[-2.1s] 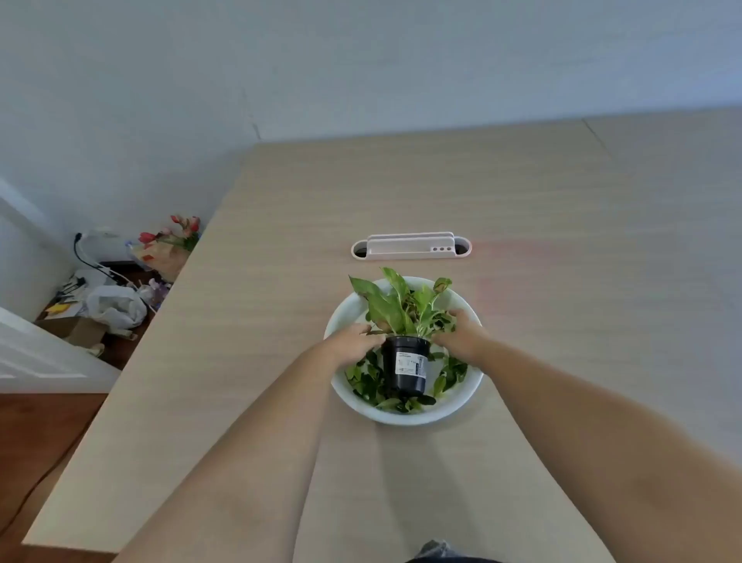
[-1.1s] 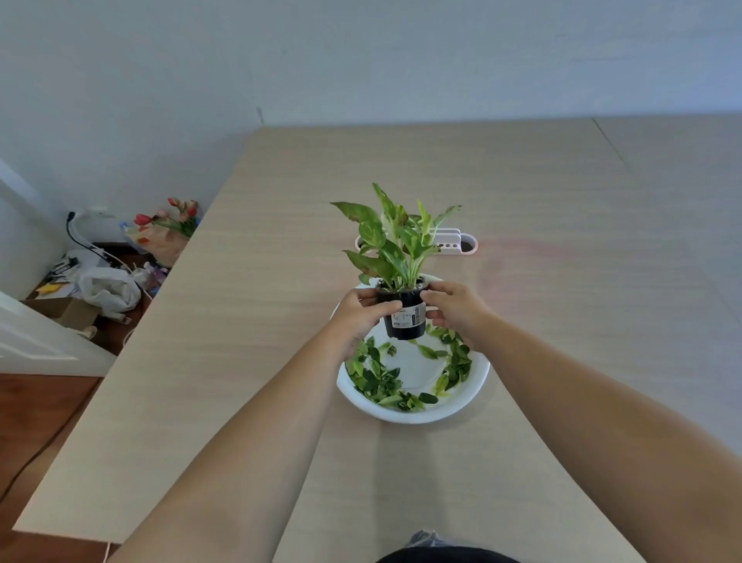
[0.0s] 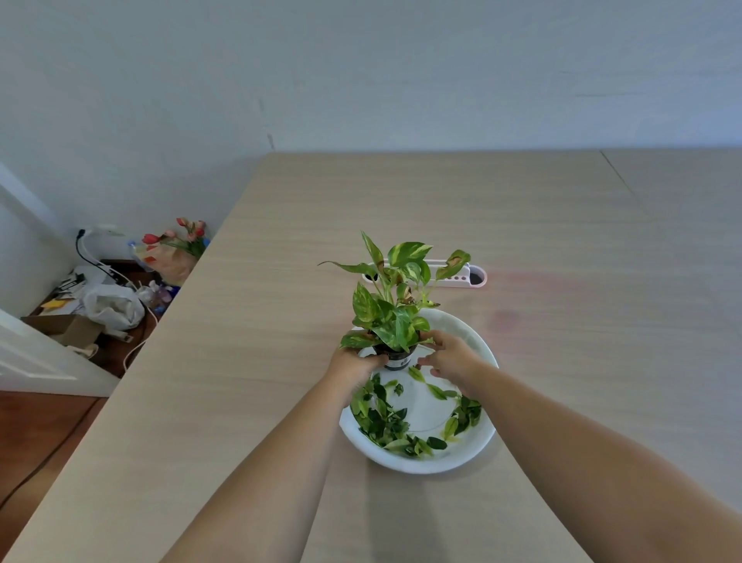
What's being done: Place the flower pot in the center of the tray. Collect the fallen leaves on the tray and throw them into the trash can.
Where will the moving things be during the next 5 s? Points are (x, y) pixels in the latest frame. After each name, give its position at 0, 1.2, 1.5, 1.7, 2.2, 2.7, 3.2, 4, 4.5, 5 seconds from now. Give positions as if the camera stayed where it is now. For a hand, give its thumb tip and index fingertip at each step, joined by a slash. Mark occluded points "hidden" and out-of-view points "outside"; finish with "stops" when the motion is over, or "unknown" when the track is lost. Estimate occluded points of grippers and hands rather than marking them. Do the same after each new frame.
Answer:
green plant in black pot: (395, 310) (409, 332) stops
bunch of fallen green leaves: hidden hidden hidden (389, 419) (387, 421) (404, 433) (396, 419) (435, 425) outside outside
bunch of fallen green leaves: hidden hidden hidden (440, 440) (440, 428) (441, 428) (449, 412) (494, 449) outside outside
left hand: (389, 354)/(380, 340) (389, 388)/(379, 365) (391, 419)/(389, 388) (403, 441)/(393, 398) (380, 419)/(386, 415) (422, 452)/(401, 429) (391, 418)/(401, 415) (438, 425)/(440, 419) outside outside
right hand: (422, 364)/(414, 338) (452, 379)/(441, 366) (446, 406)/(429, 384) (423, 429)/(423, 397) (449, 422)/(430, 419) (445, 442)/(437, 421) (449, 413)/(437, 413) (496, 449)/(497, 440) outside outside

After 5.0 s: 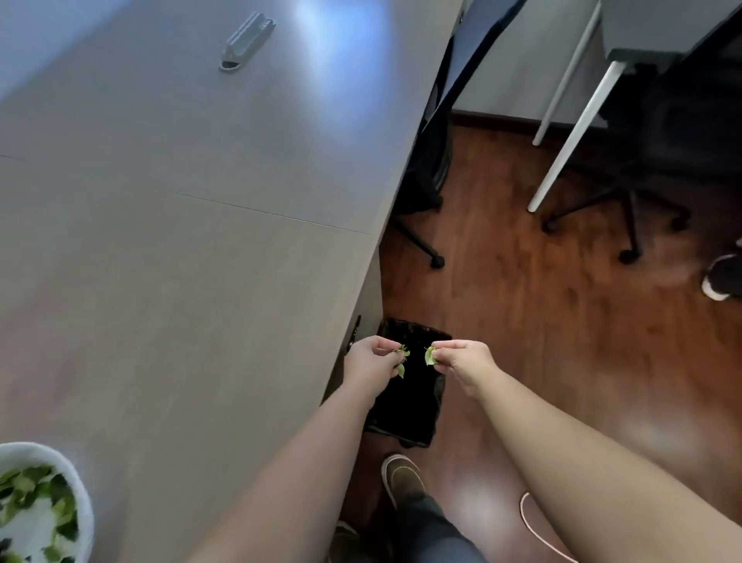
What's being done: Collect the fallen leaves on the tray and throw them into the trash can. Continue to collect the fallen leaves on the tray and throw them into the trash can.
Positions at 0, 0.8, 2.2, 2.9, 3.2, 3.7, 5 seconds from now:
bunch of fallen green leaves: (401, 361) (413, 370) hidden hidden hidden hidden hidden
bunch of fallen green leaves: (430, 355) (427, 375) hidden hidden hidden hidden hidden
bunch of fallen green leaves: hidden hidden (81, 537) (81, 537) (85, 539) (82, 545) (88, 552)
left hand: (401, 354)/(401, 351) (399, 348)/(404, 337) outside outside outside outside outside
right hand: (432, 357)/(430, 350) (435, 350)/(427, 341) (2, 562)/outside (13, 555)/outside (15, 552)/(16, 540) (36, 538)/(28, 559) (66, 545)/outside

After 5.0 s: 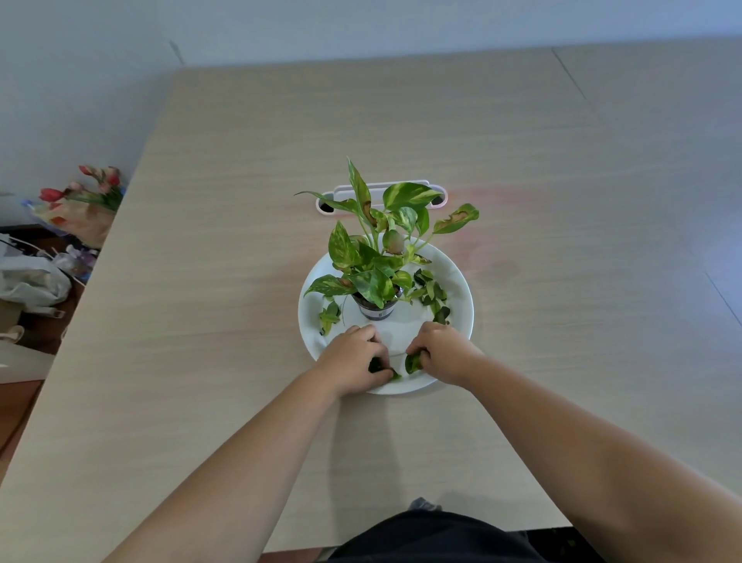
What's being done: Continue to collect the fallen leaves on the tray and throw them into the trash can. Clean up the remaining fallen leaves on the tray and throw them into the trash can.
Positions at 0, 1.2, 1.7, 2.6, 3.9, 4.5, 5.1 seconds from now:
bunch of fallen green leaves: (379, 366) (377, 358) (389, 342) (707, 496) outside hidden hidden
bunch of fallen green leaves: (415, 361) (420, 347) (435, 329) outside outside hidden hidden
left hand: (393, 373)/(388, 366) (372, 347)/(375, 348) (388, 327)/(386, 325) (704, 481)/(710, 480) outside (604, 397)/(617, 402) (368, 361)/(364, 354)
right hand: (428, 352)/(408, 353) (427, 351)/(422, 352) (433, 324)/(436, 318) outside outside (690, 455)/(677, 432) (450, 355)/(432, 352)

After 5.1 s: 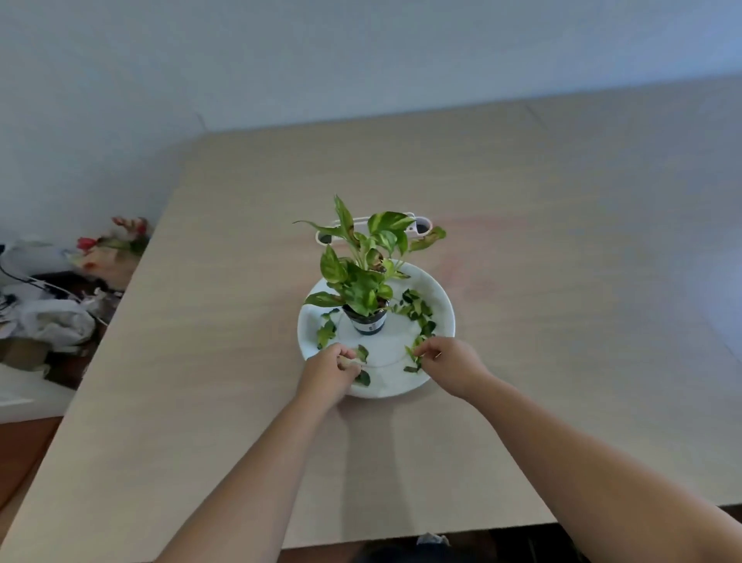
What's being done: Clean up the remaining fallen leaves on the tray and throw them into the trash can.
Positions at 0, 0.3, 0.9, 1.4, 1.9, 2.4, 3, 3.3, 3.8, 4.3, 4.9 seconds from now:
bunch of fallen green leaves: (361, 374) (357, 368) (363, 370) (368, 368) (352, 350) (390, 353) (577, 432) (700, 534) outside outside hidden
bunch of fallen green leaves: (414, 356) (411, 363) (403, 369) (401, 366) (407, 355) (424, 344) (616, 445) outside outside outside hidden
left hand: (358, 366)/(355, 361) (358, 375)/(353, 341) (366, 376)/(363, 363) (370, 372)/(364, 367) (359, 352)/(360, 349) (398, 349)/(392, 342) (585, 425)/(584, 416) (710, 526)/(712, 518) outside outside (632, 430)/(628, 434)
right hand: (430, 357)/(414, 356) (411, 365)/(403, 348) (400, 365)/(402, 348) (405, 368)/(401, 364) (403, 361)/(395, 359) (420, 343)/(425, 337) (622, 439)/(634, 435) (740, 561)/outside outside outside (650, 449)/(660, 432)

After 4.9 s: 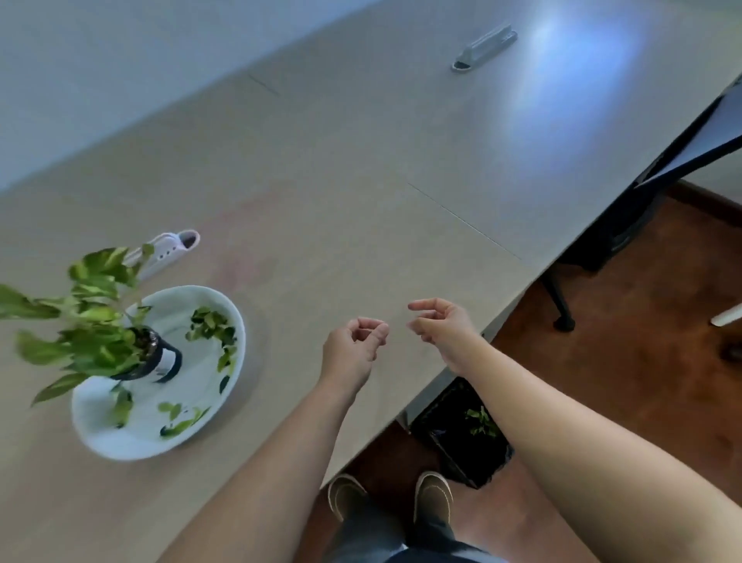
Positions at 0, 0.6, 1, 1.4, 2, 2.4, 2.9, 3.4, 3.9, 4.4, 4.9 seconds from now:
bunch of fallen green leaves: (180, 421) (180, 421) (181, 417) (184, 418) (182, 415) (182, 420) (157, 415) (188, 408) (180, 406) (173, 408) (173, 408)
bunch of fallen green leaves: (225, 371) (225, 371) (225, 371) (225, 371) (225, 371) (225, 371) (225, 371) (225, 371) (221, 374) (230, 375) (204, 348)
left hand: (386, 325)/(385, 330) (180, 415)/(176, 408) (196, 415)/(173, 404) (186, 412)/(188, 399) (202, 400)/(163, 403) (173, 423)/(171, 418) (154, 421)/(171, 417) (192, 405)/(195, 409) (176, 411)/(190, 403) (173, 414)/(183, 405) (173, 411)/(183, 404)
right hand: (409, 329)/(409, 312) (225, 358)/(224, 365) (221, 372)/(218, 375) (219, 364)/(211, 374) (215, 360)/(208, 370) (216, 364)/(210, 371) (215, 365)/(209, 373) (216, 366)/(209, 373) (213, 395)/(220, 359) (237, 368)/(236, 371) (206, 347)/(206, 346)

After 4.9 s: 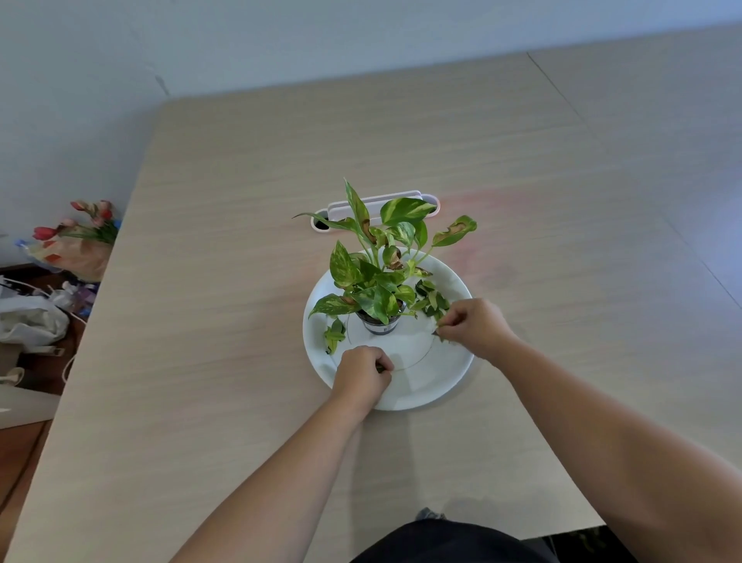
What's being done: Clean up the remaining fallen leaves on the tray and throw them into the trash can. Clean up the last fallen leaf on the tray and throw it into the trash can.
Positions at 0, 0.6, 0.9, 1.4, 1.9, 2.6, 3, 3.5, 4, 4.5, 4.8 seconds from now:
green plant in black pot: (377, 273) (377, 273) (377, 273) (377, 273) (377, 273) (377, 273) (377, 273) (377, 273) (377, 273) (353, 250) (352, 247)
round white tray: (390, 332) (390, 332) (390, 332) (390, 332) (390, 332) (390, 332) (390, 332) (390, 332) (380, 320) (357, 305) (354, 301)
bunch of fallen green leaves: (381, 367) (541, 385) (708, 483) outside outside hidden hidden hidden hidden hidden hidden
bunch of fallen green leaves: (441, 332) (580, 372) outside outside outside hidden hidden hidden hidden hidden hidden
left hand: (383, 370)/(391, 368) (564, 399)/(567, 394) (725, 508)/(741, 506) outside outside outside outside (538, 393)/(538, 411) (432, 372)/(430, 375) (341, 368)/(340, 368) (309, 358)/(310, 351)
right hand: (442, 332)/(445, 331) (570, 369)/(589, 371) outside outside outside outside outside (604, 404)/(597, 398) (498, 345)/(489, 340) (439, 332)/(420, 321) (415, 344)/(403, 337)

